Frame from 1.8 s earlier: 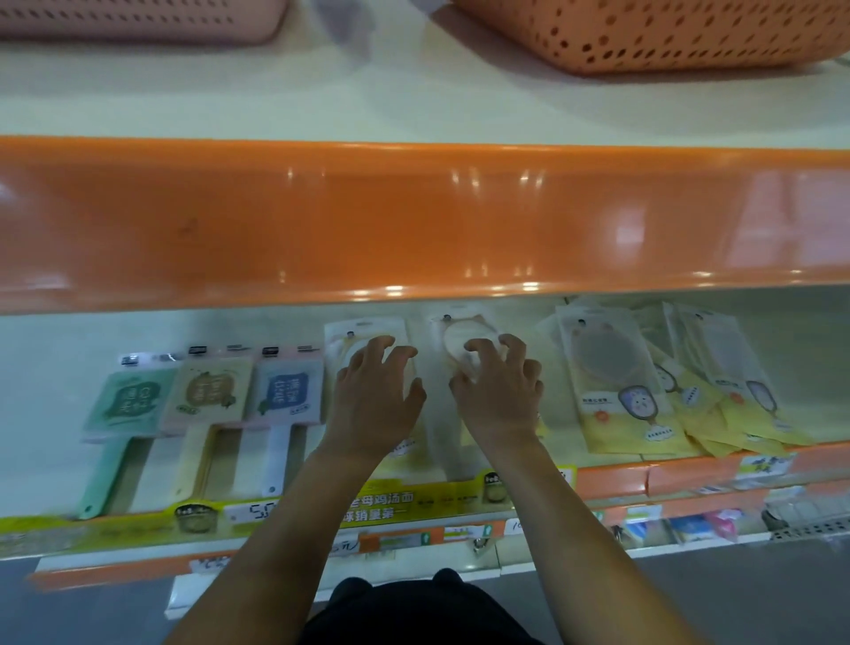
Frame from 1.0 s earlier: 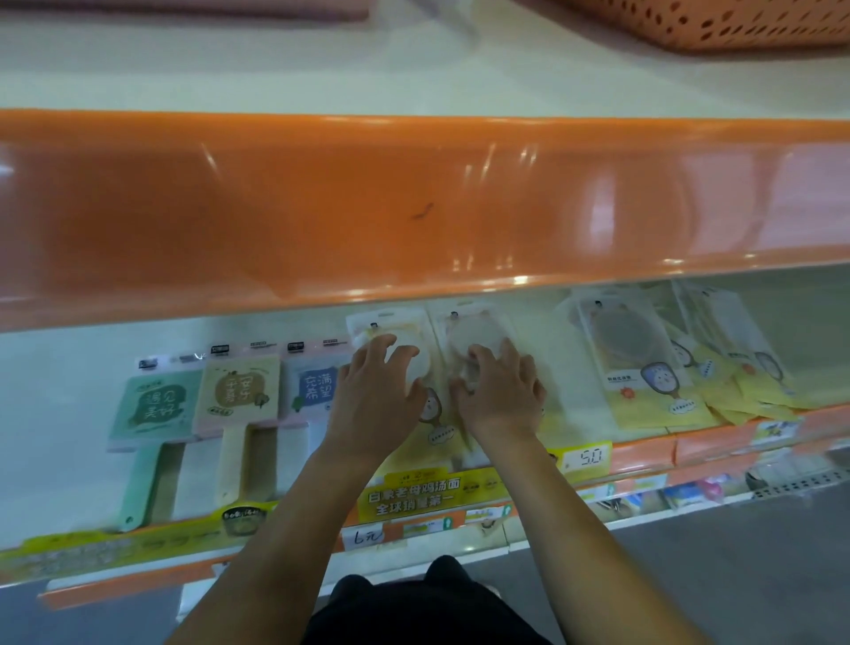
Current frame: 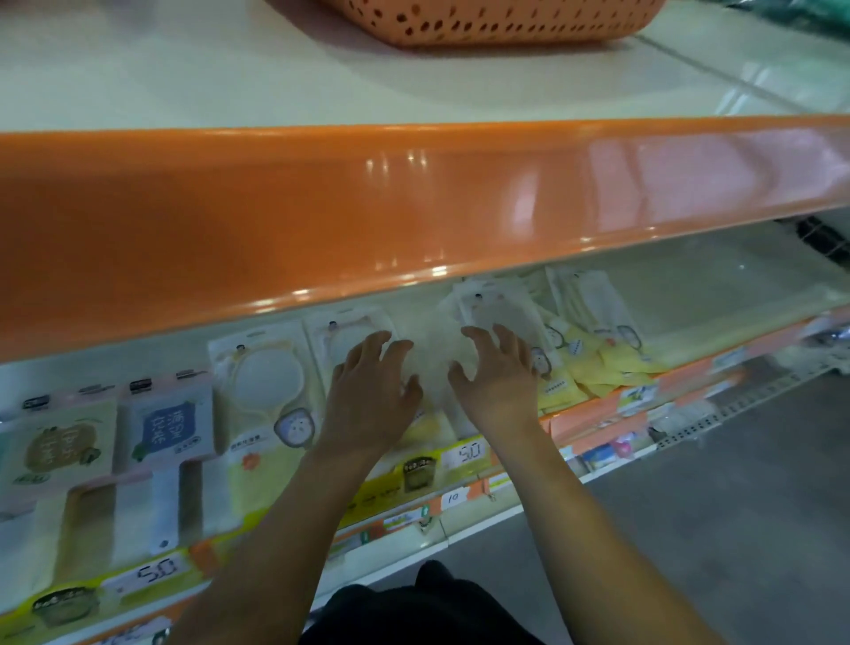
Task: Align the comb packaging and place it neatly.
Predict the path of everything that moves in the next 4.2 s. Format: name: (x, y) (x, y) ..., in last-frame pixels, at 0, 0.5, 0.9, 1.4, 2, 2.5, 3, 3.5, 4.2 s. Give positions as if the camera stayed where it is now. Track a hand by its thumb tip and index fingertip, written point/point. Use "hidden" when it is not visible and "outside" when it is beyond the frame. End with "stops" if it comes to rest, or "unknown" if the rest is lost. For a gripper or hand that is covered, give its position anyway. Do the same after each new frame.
yellow-white packet with pink round item: (515, 343) (518, 344) (515, 346) (507, 350) (436, 343) (334, 366) (275, 404) stops
left hand: (412, 379)/(407, 342) (478, 362)/(465, 328) (481, 363)/(466, 331) (465, 369)/(450, 339) (384, 385)/(367, 349) (270, 411)/(253, 373) (194, 427)/(181, 389) (179, 436)/(172, 400) (261, 413)/(251, 370)
right hand: (453, 362)/(466, 326) (491, 357)/(506, 319) (488, 362)/(493, 328) (495, 356)/(488, 338) (420, 352)/(416, 326) (307, 377)/(308, 346) (248, 402)/(255, 372) (242, 422)/(256, 384) (291, 400)/(304, 357)

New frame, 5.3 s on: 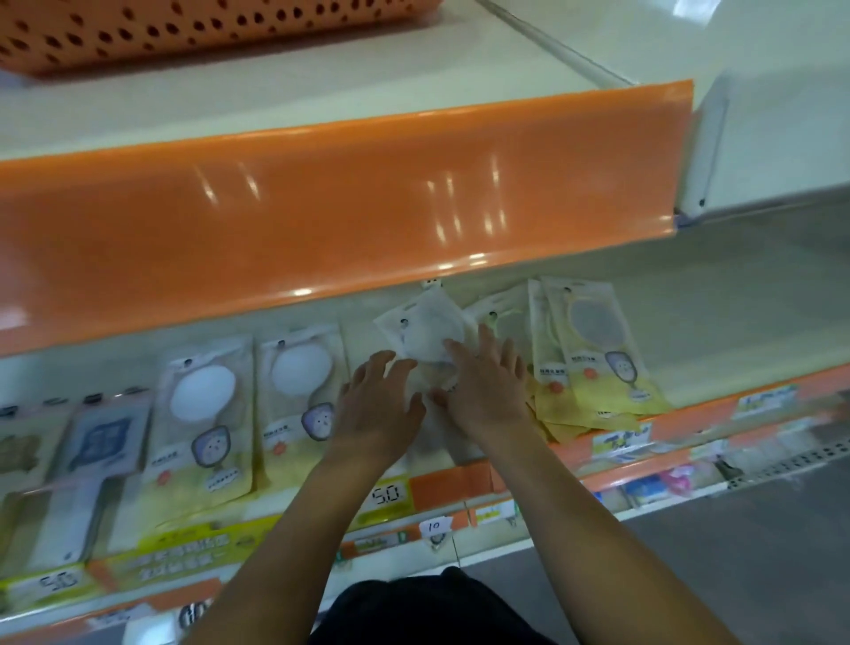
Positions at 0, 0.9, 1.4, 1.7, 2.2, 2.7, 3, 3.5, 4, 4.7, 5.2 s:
yellow-white packet with white round item: (460, 359) (454, 365) (436, 377) (412, 377) (317, 376) (300, 402) stops
left hand: (418, 394)/(412, 359) (398, 394)/(388, 360) (358, 398)/(353, 364) (321, 403)/(318, 369) (238, 413)/(234, 377) (214, 426)/(215, 390) (221, 432)/(225, 393) (226, 438)/(238, 409) (235, 425)/(241, 385) (428, 399)/(431, 354) (537, 376)/(531, 337)
right hand: (433, 382)/(446, 335) (433, 387)/(432, 357) (411, 395)/(414, 370) (387, 385)/(381, 365) (293, 383)/(290, 359) (266, 412)/(273, 390) (262, 416)/(285, 390) (257, 417)/(282, 389) (264, 422)/(285, 378) (445, 390)/(464, 358) (560, 369)/(573, 346)

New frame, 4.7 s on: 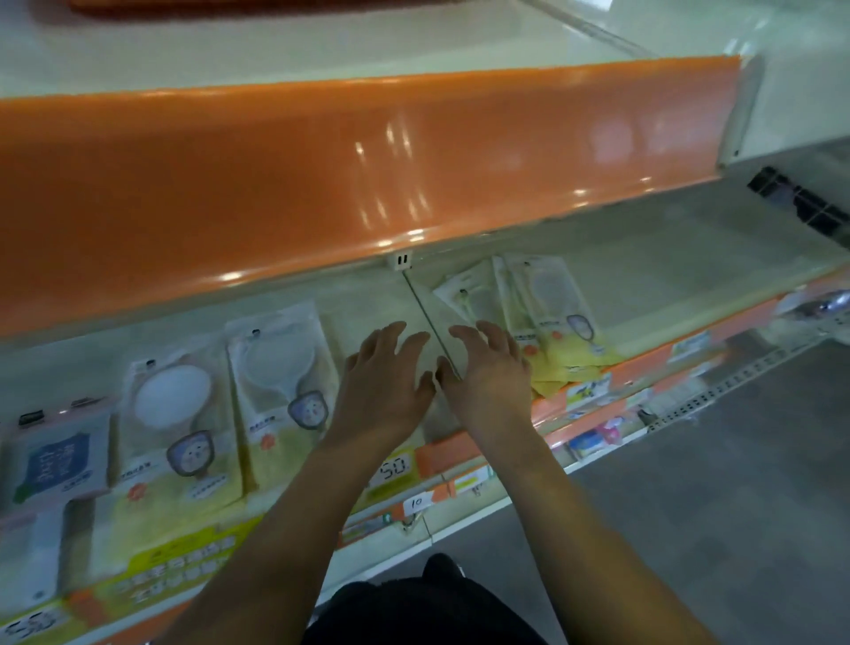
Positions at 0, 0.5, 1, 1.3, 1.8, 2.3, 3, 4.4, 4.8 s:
yellow-white packet with yellow round item: (564, 314) (564, 314) (562, 311) (557, 311) (532, 319) (414, 337) (241, 391) (174, 432) (174, 429)
left hand: (428, 371)/(424, 328) (522, 340)/(512, 305) (536, 326)/(521, 294) (534, 326)/(519, 294) (497, 338)/(482, 307) (380, 384)/(357, 353) (160, 423)/(148, 388) (96, 453)/(90, 407) (221, 418)/(217, 373)
right hand: (441, 362)/(453, 330) (537, 333)/(544, 312) (540, 321)/(549, 295) (536, 319)/(541, 297) (525, 327)/(515, 302) (403, 348)/(395, 326) (202, 405)/(211, 380) (122, 459)/(146, 408) (267, 407)/(283, 363)

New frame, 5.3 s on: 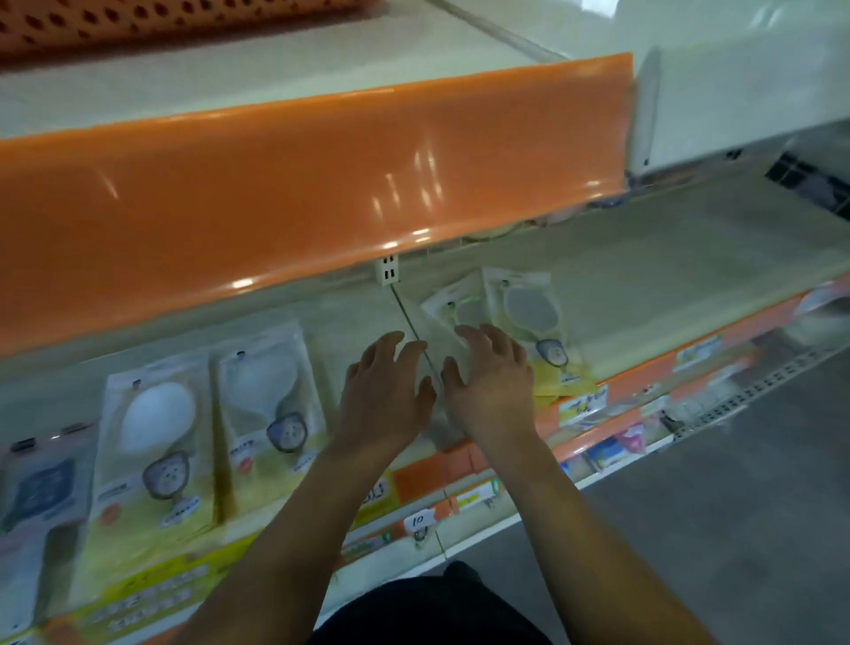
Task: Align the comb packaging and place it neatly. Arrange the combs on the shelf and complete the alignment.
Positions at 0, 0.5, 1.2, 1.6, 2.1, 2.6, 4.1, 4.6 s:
yellow-white packet with green round item: (538, 332) (533, 332) (523, 334) (505, 343) (424, 350) (316, 383) (268, 417) (270, 417)
left hand: (428, 379)/(421, 340) (501, 346)/(490, 314) (505, 343)/(489, 313) (479, 357)/(465, 328) (391, 373)/(377, 341) (261, 409)/(247, 375) (162, 469)/(162, 428) (309, 419)/(302, 378)
right hand: (447, 360)/(459, 331) (518, 332)/(530, 306) (511, 347)/(513, 319) (504, 354)/(494, 327) (418, 360)/(408, 335) (294, 394)/(283, 367) (230, 436)/(243, 395) (343, 396)/(354, 366)

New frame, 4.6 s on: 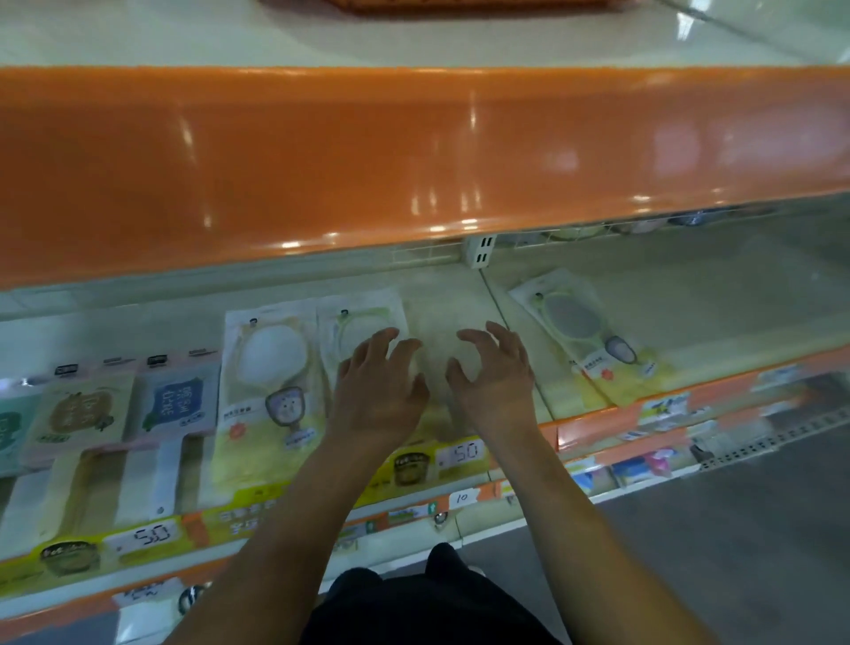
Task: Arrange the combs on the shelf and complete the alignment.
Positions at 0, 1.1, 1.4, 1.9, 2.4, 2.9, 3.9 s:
yellow-white packet with green round item: (592, 338) (598, 335) (596, 335) (588, 334) (493, 337) (362, 369) (279, 391)
left hand: (421, 375)/(415, 337) (573, 345)/(561, 316) (569, 345)/(557, 316) (547, 346)/(536, 318) (452, 355)/(442, 324) (313, 396)/(301, 358) (231, 432)/(214, 398)
right hand: (450, 360)/(458, 335) (574, 350)/(577, 323) (577, 348)/(578, 323) (577, 336)/(567, 316) (482, 339)/(476, 318) (348, 370)/(345, 346) (258, 413)/(270, 382)

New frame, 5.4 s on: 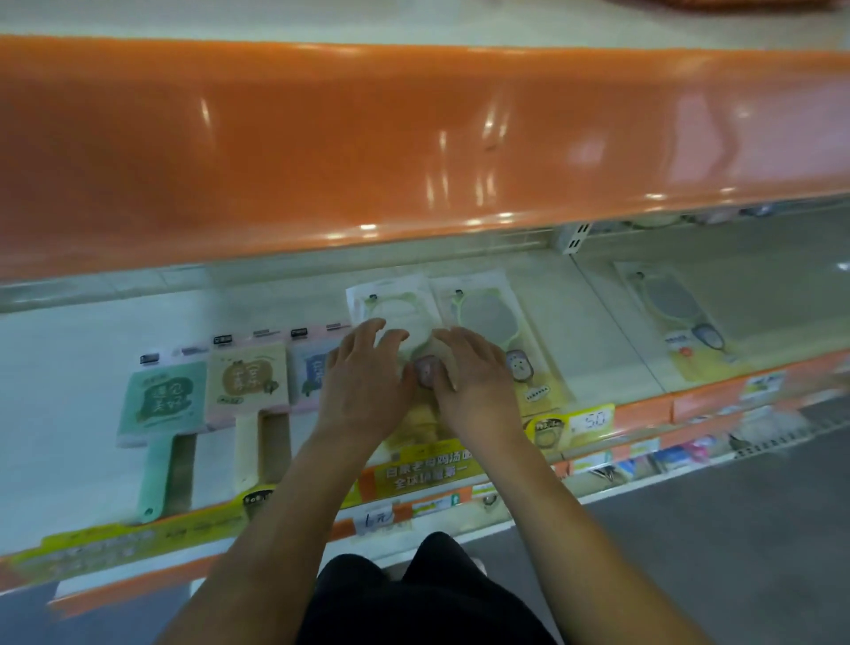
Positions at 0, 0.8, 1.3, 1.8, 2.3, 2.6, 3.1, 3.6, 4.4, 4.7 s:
yellow-white packet with green round item: (681, 321) (681, 321) (681, 321) (683, 318) (675, 320) (649, 317) (559, 324) (500, 337) (493, 348) (493, 348)
left hand: (410, 359)/(401, 327) (604, 346)/(593, 316) (661, 346)/(646, 318) (660, 338)/(644, 310) (652, 336)/(636, 311) (620, 334)/(605, 307) (529, 337)/(515, 306) (461, 341)/(446, 312) (443, 374)/(427, 343) (444, 378)/(428, 343)
right hand: (437, 362)/(436, 340) (626, 344)/(622, 321) (678, 344)/(687, 316) (669, 334)/(675, 307) (682, 331)/(670, 312) (653, 323)/(641, 307) (564, 321)/(553, 301) (505, 332)/(495, 309) (474, 364)/(480, 338) (473, 368)/(481, 338)

